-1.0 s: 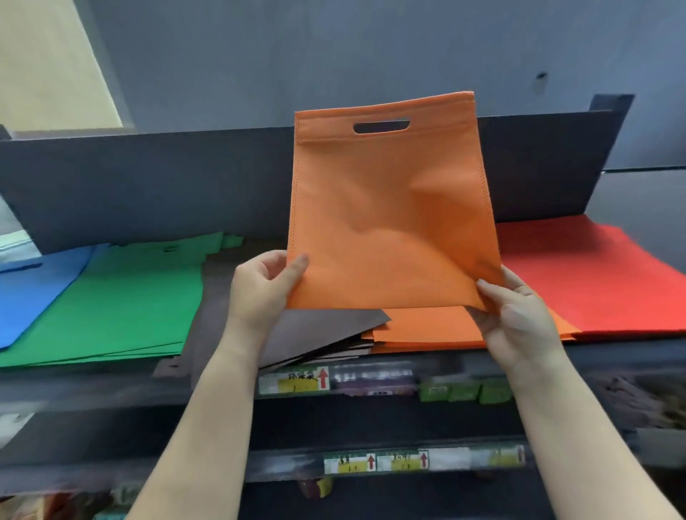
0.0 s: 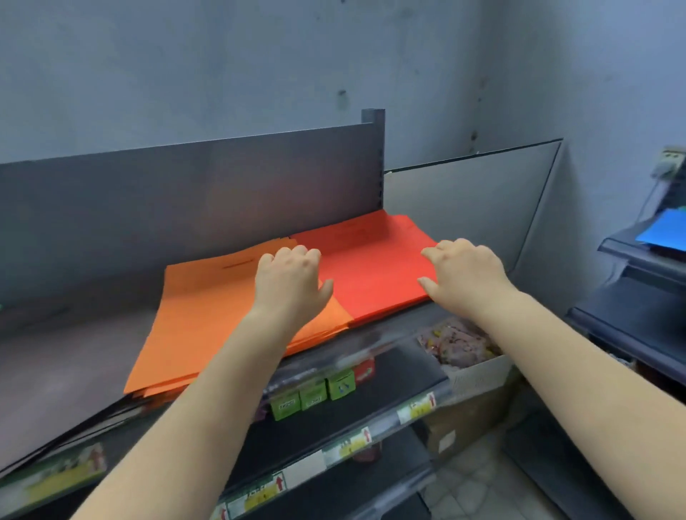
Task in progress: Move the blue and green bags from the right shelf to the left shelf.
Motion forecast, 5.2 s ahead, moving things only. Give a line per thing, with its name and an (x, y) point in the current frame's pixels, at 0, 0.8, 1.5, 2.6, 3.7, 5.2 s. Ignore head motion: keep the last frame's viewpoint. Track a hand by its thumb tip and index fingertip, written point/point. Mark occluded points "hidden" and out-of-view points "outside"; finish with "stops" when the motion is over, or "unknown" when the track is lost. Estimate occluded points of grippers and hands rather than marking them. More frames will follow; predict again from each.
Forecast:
blue bag: (667, 229) (667, 229) (667, 229) outside outside (17, 324)
green bag: hidden outside outside (683, 242) (615, 207) hidden
left hand: (332, 271)/(314, 256) (672, 273)/(644, 257) outside (677, 242)/(650, 232) (576, 240)/(587, 233) unknown
right hand: (413, 269)/(421, 246) outside outside outside outside (166, 447)/(168, 422)

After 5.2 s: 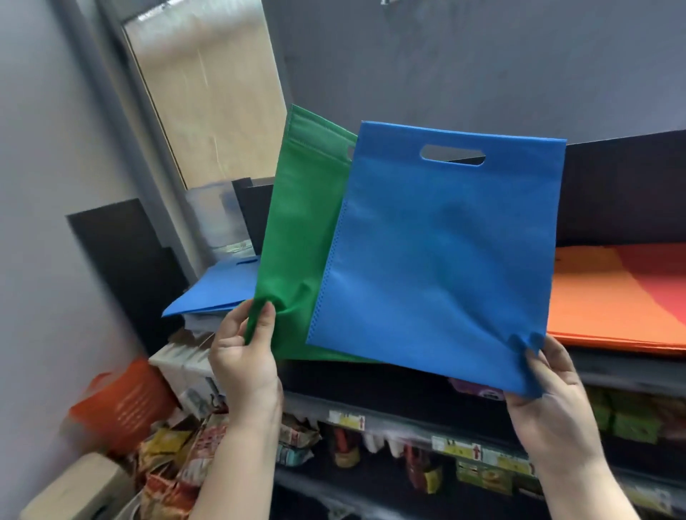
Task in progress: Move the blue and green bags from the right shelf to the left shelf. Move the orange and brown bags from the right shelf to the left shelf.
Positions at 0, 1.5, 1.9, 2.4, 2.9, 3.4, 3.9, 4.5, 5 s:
blue bag: (445, 252) (244, 225) (220, 259) (213, 280) (213, 280) hidden hidden hidden hidden
green bag: (302, 236) (290, 284) (290, 284) (290, 284) (290, 284) (290, 284) hidden hidden hidden
left hand: (272, 301)/(267, 294) (191, 259)/(197, 261) (184, 281)/(182, 278) (217, 273)/(213, 267) (303, 258)/(301, 242) (486, 272)/(479, 245) outside unknown
right hand: (531, 347)/(533, 334) (290, 265)/(286, 253) (256, 271)/(255, 266) (259, 268)/(272, 255) (342, 265)/(359, 253) (589, 303)/(629, 270) outside unknown

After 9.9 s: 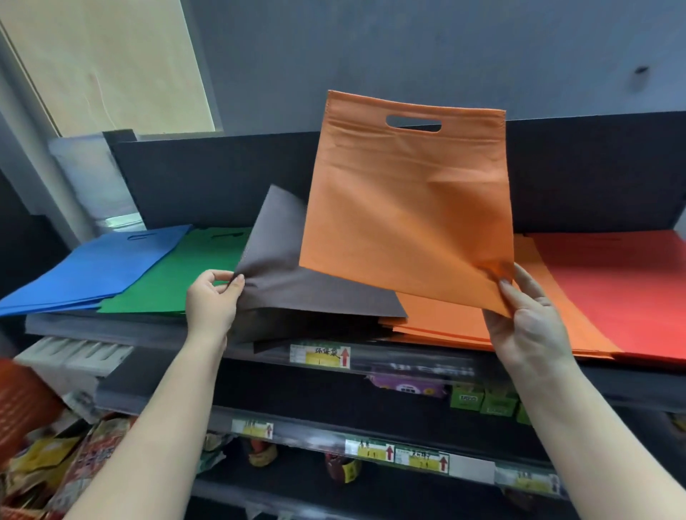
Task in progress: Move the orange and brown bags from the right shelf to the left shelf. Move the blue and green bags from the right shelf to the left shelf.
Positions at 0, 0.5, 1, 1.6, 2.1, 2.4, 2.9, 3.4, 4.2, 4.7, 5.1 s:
orange bag: hidden (432, 205) (438, 267) (383, 283) (383, 283) hidden hidden hidden hidden hidden hidden
brown bag: (284, 263) (319, 294) (319, 294) (319, 294) hidden hidden hidden hidden hidden hidden hidden
left hand: (243, 276)/(238, 279) (321, 234)/(338, 250) (389, 280)/(378, 269) (605, 260)/(573, 236) outside outside unknown

